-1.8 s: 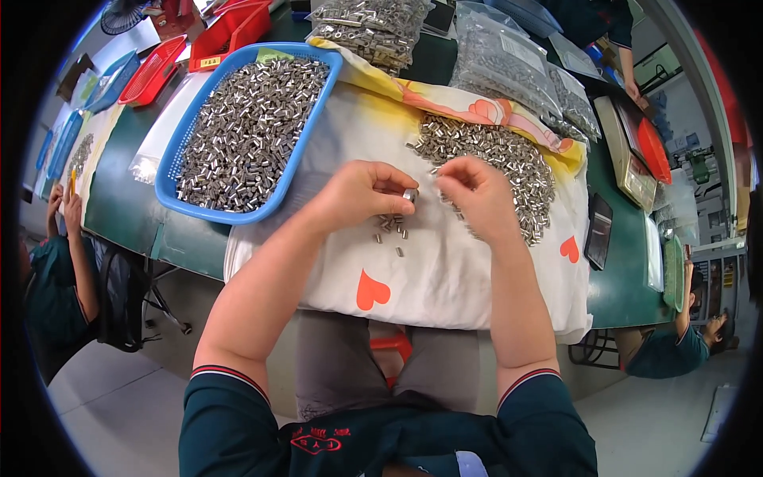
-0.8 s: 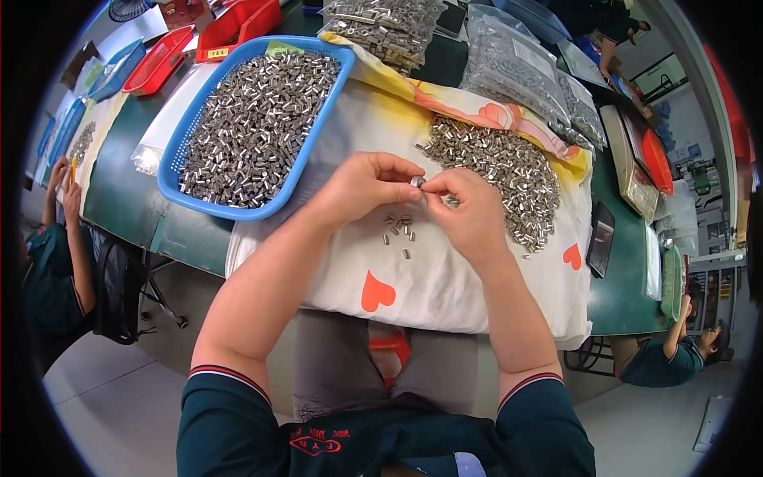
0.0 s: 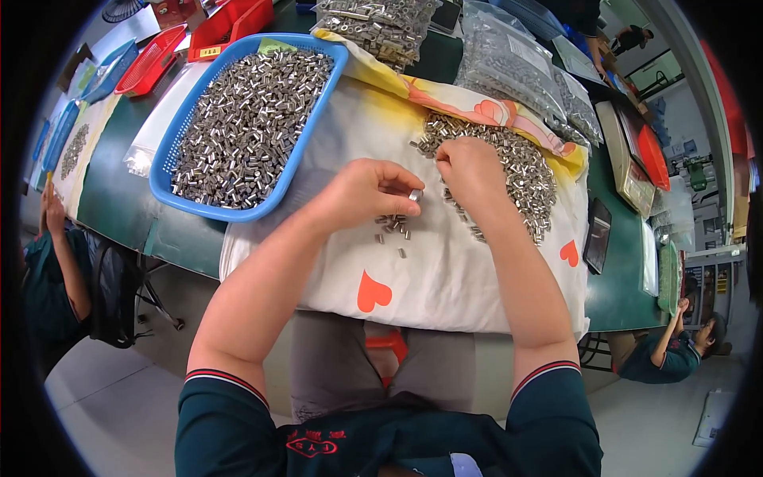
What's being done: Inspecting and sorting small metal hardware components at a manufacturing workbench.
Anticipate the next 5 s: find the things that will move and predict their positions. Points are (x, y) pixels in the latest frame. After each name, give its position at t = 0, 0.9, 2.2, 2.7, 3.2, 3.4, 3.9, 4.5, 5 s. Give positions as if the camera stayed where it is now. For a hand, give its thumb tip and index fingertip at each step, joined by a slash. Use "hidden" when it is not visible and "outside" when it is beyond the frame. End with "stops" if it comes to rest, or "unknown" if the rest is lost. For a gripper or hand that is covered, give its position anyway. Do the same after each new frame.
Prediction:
round metal ring gauge: (415, 197) (411, 187) (412, 194) (409, 176) (412, 190) (415, 193) (412, 178) (411, 183) (418, 196)
small metal sleeve: hidden hidden hidden hidden hidden hidden (430, 161) (416, 186) hidden
left hand: (414, 210)/(416, 190) (409, 195)/(414, 178) (411, 205)/(414, 187) (407, 185)/(411, 168) (411, 197)/(413, 180) (416, 203)/(416, 184) (410, 188)/(413, 171) (411, 193)/(414, 176) (416, 207)/(418, 185)
right hand: (443, 162)/(445, 159) (446, 152)/(446, 151) (412, 141)/(412, 134) (427, 188)/(424, 182) (427, 199)/(426, 192) (438, 175)/(436, 170) (434, 165)/(438, 167) (423, 196)/(426, 189) (435, 171)/(438, 168)

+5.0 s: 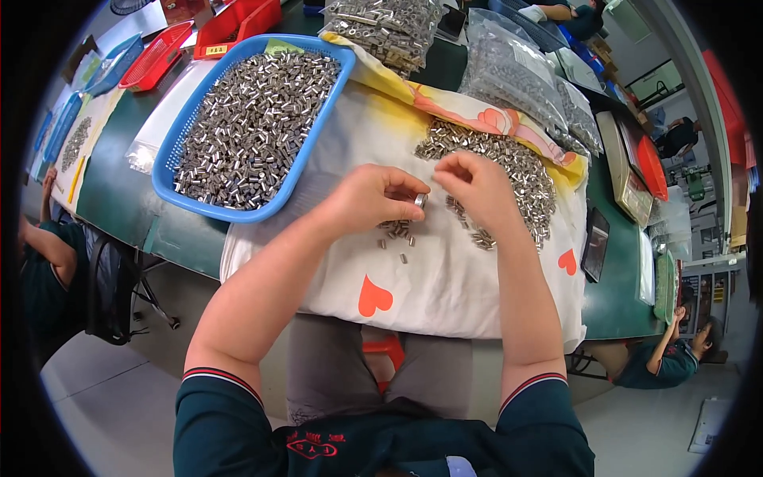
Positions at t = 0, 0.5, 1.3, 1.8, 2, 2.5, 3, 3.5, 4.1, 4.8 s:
round metal ring gauge: (421, 202) (418, 192) (416, 196) (421, 201) (418, 189) (416, 187) (418, 195) (422, 203) (417, 188) (421, 207)
small metal sleeve: hidden (433, 167) (423, 198) hidden hidden hidden hidden hidden hidden hidden
small metal sleeve: hidden hidden hidden hidden (432, 179) (421, 192) (423, 197) hidden hidden hidden
small metal sleeve: hidden hidden hidden hidden hidden hidden hidden (415, 142) (423, 193) hidden
right hand: (439, 177)/(441, 175) (438, 171)/(437, 170) (431, 203)/(430, 197) (421, 158)/(425, 155) (440, 185)/(437, 182) (432, 201)/(433, 194) (433, 204)/(432, 197) (422, 142)/(418, 132) (431, 202)/(430, 192) (456, 201)/(455, 195)

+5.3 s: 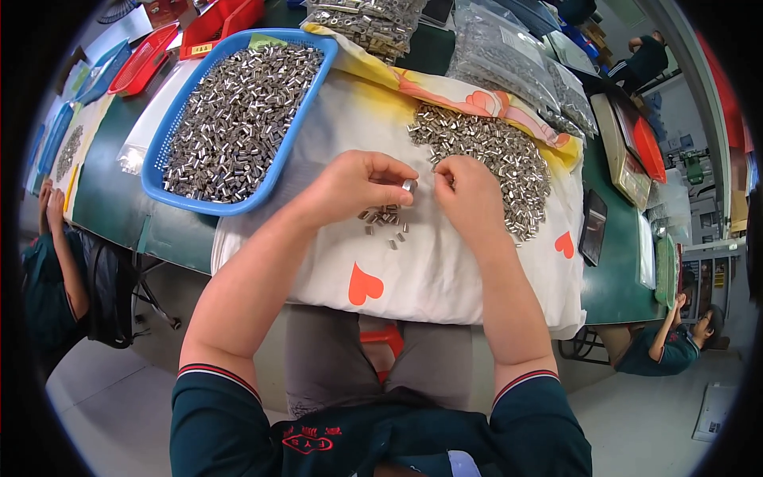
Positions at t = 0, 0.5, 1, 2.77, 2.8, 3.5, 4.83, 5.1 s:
small metal sleeve: (434, 173) (414, 180) (412, 183) hidden hidden hidden hidden hidden
small metal sleeve: hidden hidden hidden hidden hidden hidden (424, 167) (412, 180)
left hand: (405, 198)/(411, 179) (405, 188)/(411, 169) (403, 189)/(409, 173) (403, 195)/(406, 179) (403, 196)/(406, 179) (404, 186)/(408, 168) stops
right hand: (442, 175)/(442, 174) (421, 188)/(420, 182) (415, 188)/(418, 183) (448, 184)/(450, 179) (445, 185)/(447, 180) (421, 189)/(419, 180) (432, 178)/(430, 170) (417, 184)/(417, 177)

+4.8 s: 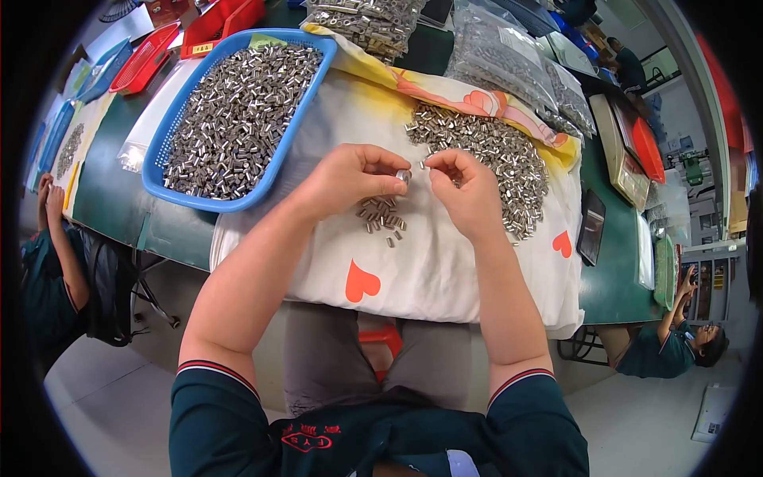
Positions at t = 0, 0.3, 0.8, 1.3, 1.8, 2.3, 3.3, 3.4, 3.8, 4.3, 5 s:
round metal ring gauge: (403, 176) (403, 173) (400, 178) (404, 180) (402, 173) (401, 178) (403, 188) (411, 167) (398, 156) (404, 164) (399, 184)
small metal sleeve: (423, 166) (410, 178) (404, 181) hidden hidden hidden hidden hidden hidden hidden hidden
small metal sleeve: hidden hidden hidden (417, 170) (408, 178) (406, 182) hidden hidden hidden hidden hidden
small metal sleeve: hidden hidden hidden hidden hidden hidden (427, 160) (429, 157) (413, 157) (410, 167) hidden
left hand: (402, 184)/(405, 169) (399, 180)/(406, 164) (399, 186)/(403, 171) (401, 187)/(404, 174) (396, 183)/(402, 166) (399, 184)/(404, 169) (401, 200)/(403, 181) (410, 174)/(413, 161) (392, 159)/(397, 143) (401, 174)/(408, 156) (396, 194)/(403, 178)
right hand: (431, 177)/(429, 169) (416, 182)/(416, 175) (418, 188)/(413, 180) (424, 173)/(426, 173) (418, 185)/(417, 177) (415, 189)/(414, 180) (431, 166)/(434, 161) (433, 164)/(436, 159) (420, 163)/(418, 152) (417, 174)/(420, 166) (436, 166)/(437, 159)

